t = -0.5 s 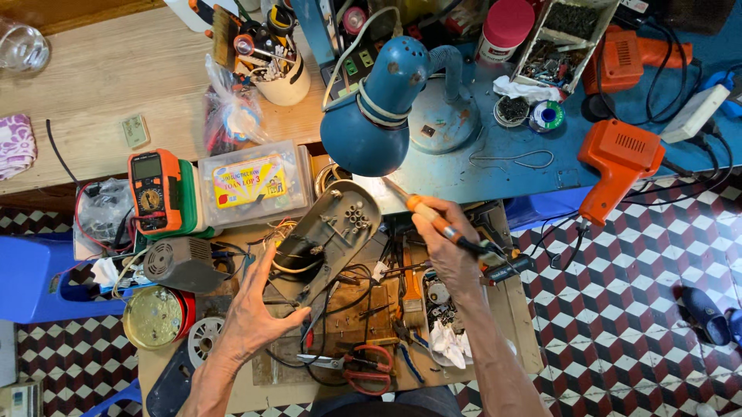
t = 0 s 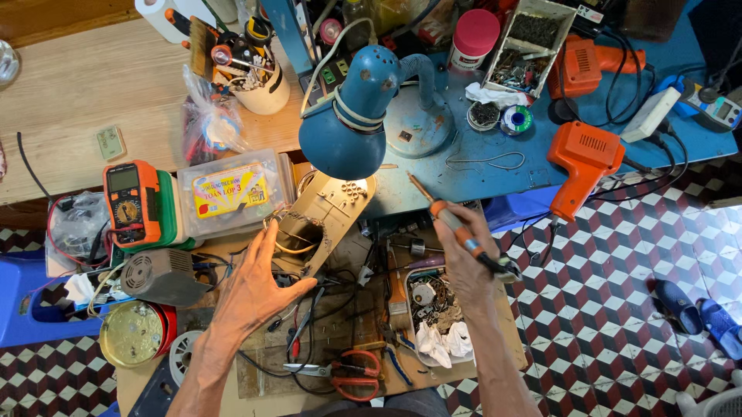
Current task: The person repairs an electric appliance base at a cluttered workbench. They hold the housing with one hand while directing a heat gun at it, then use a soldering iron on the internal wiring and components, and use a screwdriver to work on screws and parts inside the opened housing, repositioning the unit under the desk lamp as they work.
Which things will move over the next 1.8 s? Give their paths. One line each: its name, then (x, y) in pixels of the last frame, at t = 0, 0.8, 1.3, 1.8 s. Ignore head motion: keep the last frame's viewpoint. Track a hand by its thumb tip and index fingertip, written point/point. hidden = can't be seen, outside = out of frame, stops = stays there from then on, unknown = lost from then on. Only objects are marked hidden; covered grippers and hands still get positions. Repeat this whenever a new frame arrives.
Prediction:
orange and gray soldering iron: (457, 228) (512, 242) (509, 240) (518, 248)
left hand: (312, 286)/(270, 217) (402, 202)/(395, 163) (405, 201)/(401, 188) (410, 222)/(413, 216)
right hand: (440, 226)/(449, 212) (498, 239)/(509, 225) (494, 239)/(504, 225) (505, 246)/(523, 231)

